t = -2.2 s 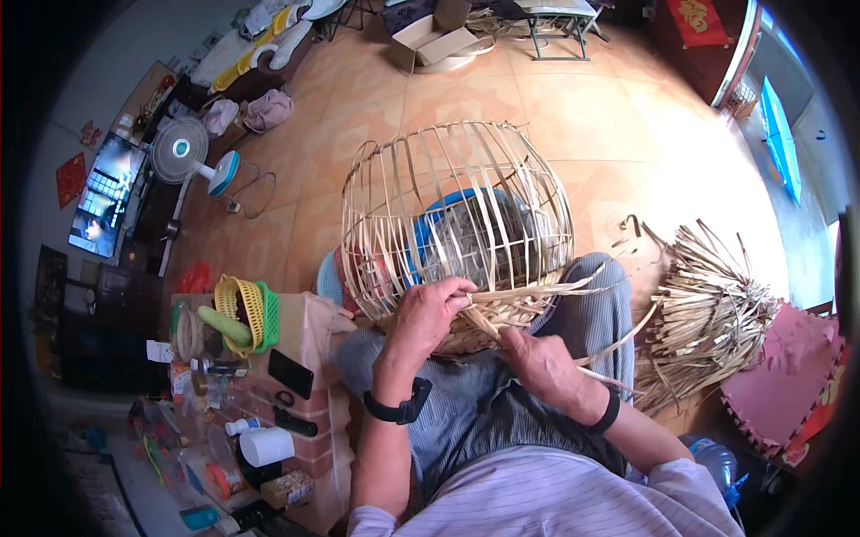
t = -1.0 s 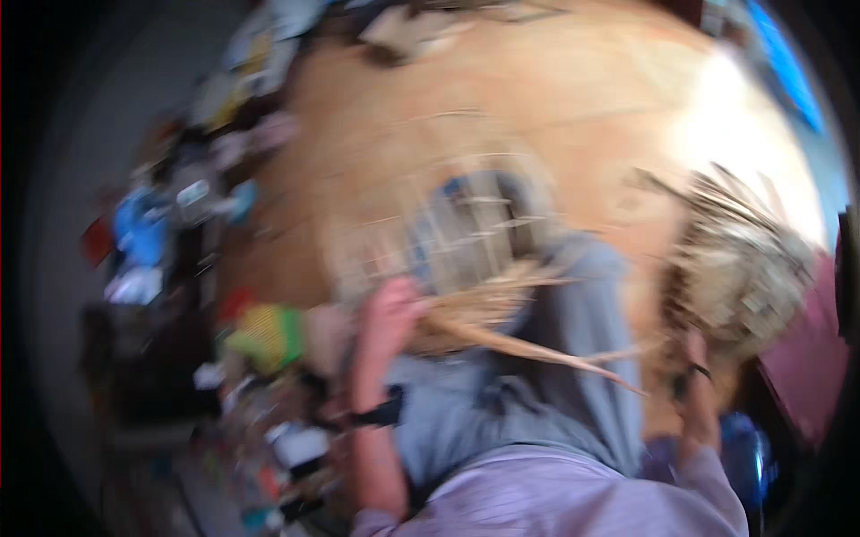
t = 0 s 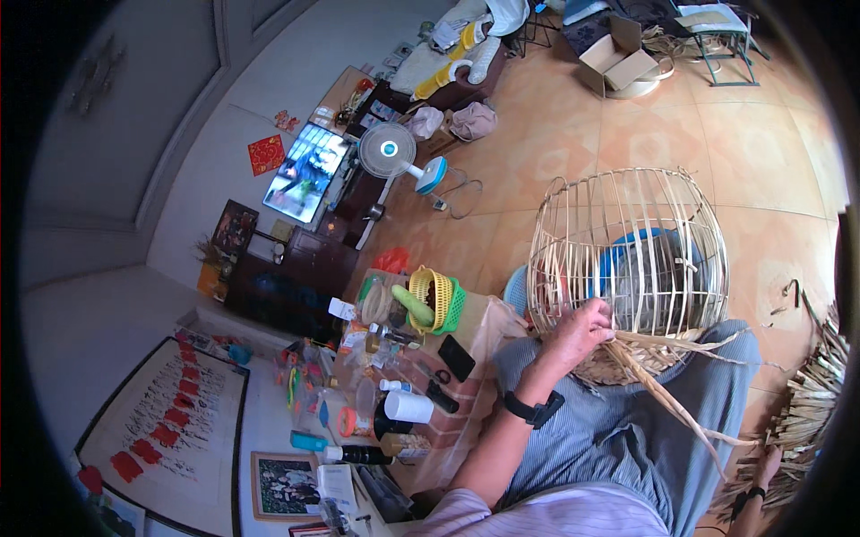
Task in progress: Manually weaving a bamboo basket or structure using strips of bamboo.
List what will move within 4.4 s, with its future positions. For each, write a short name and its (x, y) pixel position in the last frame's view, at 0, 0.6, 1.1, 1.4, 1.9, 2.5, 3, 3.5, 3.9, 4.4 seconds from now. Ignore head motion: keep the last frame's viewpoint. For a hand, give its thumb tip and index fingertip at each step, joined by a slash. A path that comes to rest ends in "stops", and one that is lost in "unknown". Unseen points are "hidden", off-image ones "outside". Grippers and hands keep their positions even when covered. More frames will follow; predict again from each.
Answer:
bamboo basket frame: (629, 273) (617, 273) (605, 275) (602, 276) (611, 274) (602, 271) stops
thin dried weaving strip: hidden (798, 377) (825, 301) (745, 331) (688, 354) (687, 350) (686, 356) (694, 358) (654, 376) (643, 352)
right hand: (767, 450)/(768, 449) (797, 383)/(803, 366) (791, 312)/(789, 292) (723, 344)/(718, 332) (650, 337)/(652, 337) (624, 325)/(637, 320) (632, 331)/(637, 319) (637, 338)/(644, 328) (655, 348)/(659, 335) (659, 366)/(667, 360)

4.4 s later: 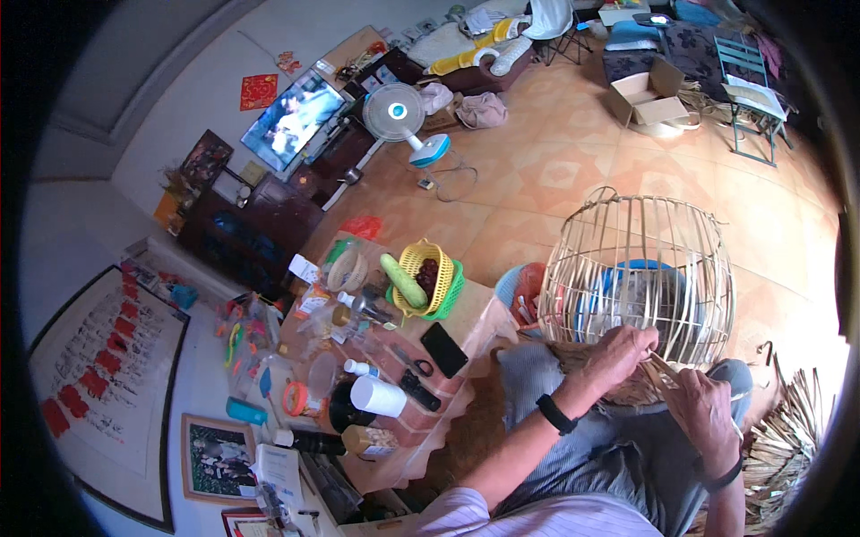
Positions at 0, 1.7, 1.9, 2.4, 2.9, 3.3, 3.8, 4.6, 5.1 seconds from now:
thin dried weaving strip: (665, 376) (722, 353) (725, 339) (715, 307) (679, 330) (674, 267) (658, 262) (647, 292) (652, 308)
left hand: (645, 351)/(650, 344) (649, 362)/(649, 349) (647, 359)/(647, 347) (644, 358)/(652, 333) (649, 366)/(654, 336) (652, 360)/(653, 330) (651, 362)/(650, 353) (666, 337)/(653, 347) (661, 342)/(652, 347)
right hand: (677, 392)/(687, 387) (790, 368)/(773, 346) (721, 376)/(718, 367) (673, 334)/(676, 326) (678, 346)/(680, 328) (674, 343)/(683, 330) (669, 333)/(679, 333) (677, 350)/(685, 353) (688, 366)/(698, 372)

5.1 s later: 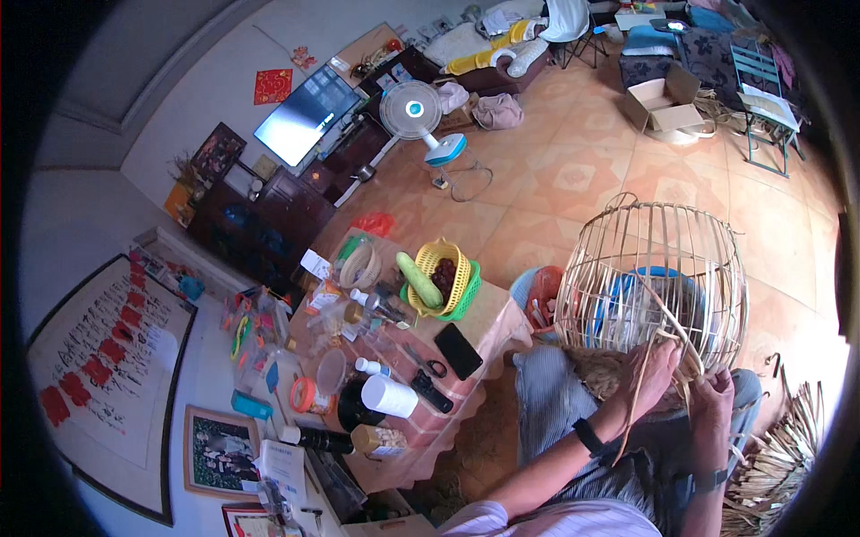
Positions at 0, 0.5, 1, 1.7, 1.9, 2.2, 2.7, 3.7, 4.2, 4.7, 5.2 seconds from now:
bamboo basket frame: (652, 298) (653, 297) (652, 298) (654, 298) (654, 298) (654, 298) (671, 307) (671, 305) (677, 302) (654, 301) (652, 301)
thin dried weaving strip: (669, 315) (676, 333) (680, 341) (721, 372) (700, 383) (718, 383) (712, 383) (721, 389) (749, 397) hidden hidden
left hand: (677, 350)/(668, 354) (675, 357)/(673, 350) (676, 357)/(669, 359) (666, 366)/(683, 346) (666, 364)/(685, 345) (669, 360)/(687, 346) (657, 357)/(683, 347) (672, 375)/(677, 355) (673, 371)/(677, 355) (674, 384)/(684, 348) (675, 381)/(677, 357)
right hand: (702, 375)/(711, 380) (709, 350)/(704, 353) (705, 356)/(695, 356) (754, 381)/(737, 394) (699, 412)/(695, 427) (769, 397)/(757, 397) (703, 432)/(717, 420) (819, 366)/(811, 377) (700, 352)/(697, 351) (704, 332)/(703, 333) (696, 355)/(697, 347)

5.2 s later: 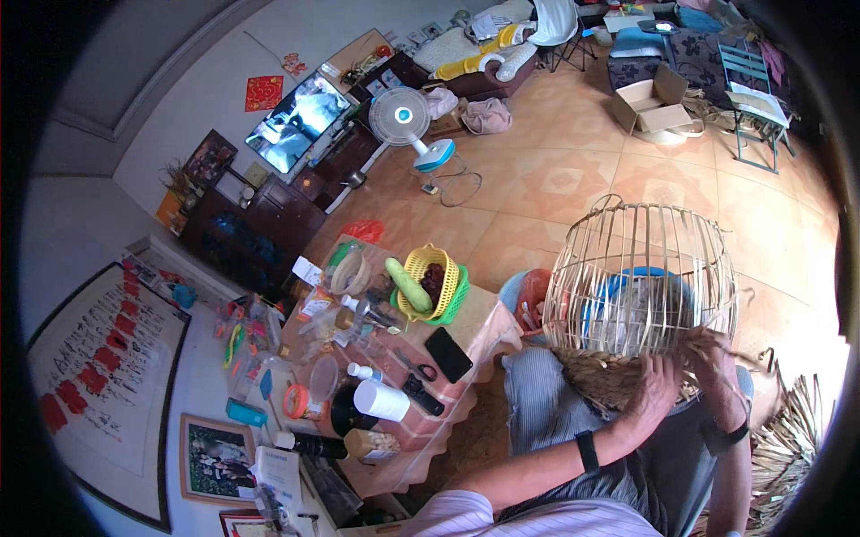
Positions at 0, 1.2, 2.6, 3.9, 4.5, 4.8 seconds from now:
thin dried weaving strip: hidden hidden hidden (667, 375) (681, 379) (685, 382)
left hand: (665, 379)/(667, 355) (656, 383)/(674, 353) (678, 364)/(671, 362) (633, 368)/(639, 354) (608, 365)/(626, 351) (574, 356)/(595, 338)
right hand: (685, 353)/(686, 344) (685, 359)/(699, 347) (705, 354)/(709, 351) (718, 364)/(698, 381) (747, 392)/(739, 380) (762, 414)/(746, 429)

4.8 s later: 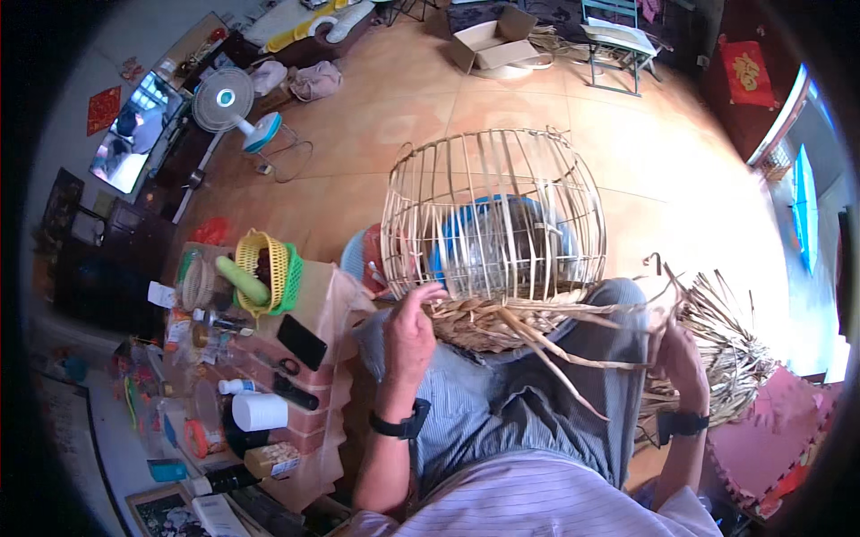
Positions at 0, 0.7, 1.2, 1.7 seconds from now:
thin dried weaving strip: (564, 309) (546, 314) (572, 310) (575, 307)
left hand: (423, 312)/(440, 287) (490, 307)/(502, 289) (493, 309)/(504, 295) (510, 319)/(513, 297)
right hand: (669, 324)/(655, 342) (550, 324)/(558, 311) (522, 362)/(533, 346) (589, 338)/(581, 328)

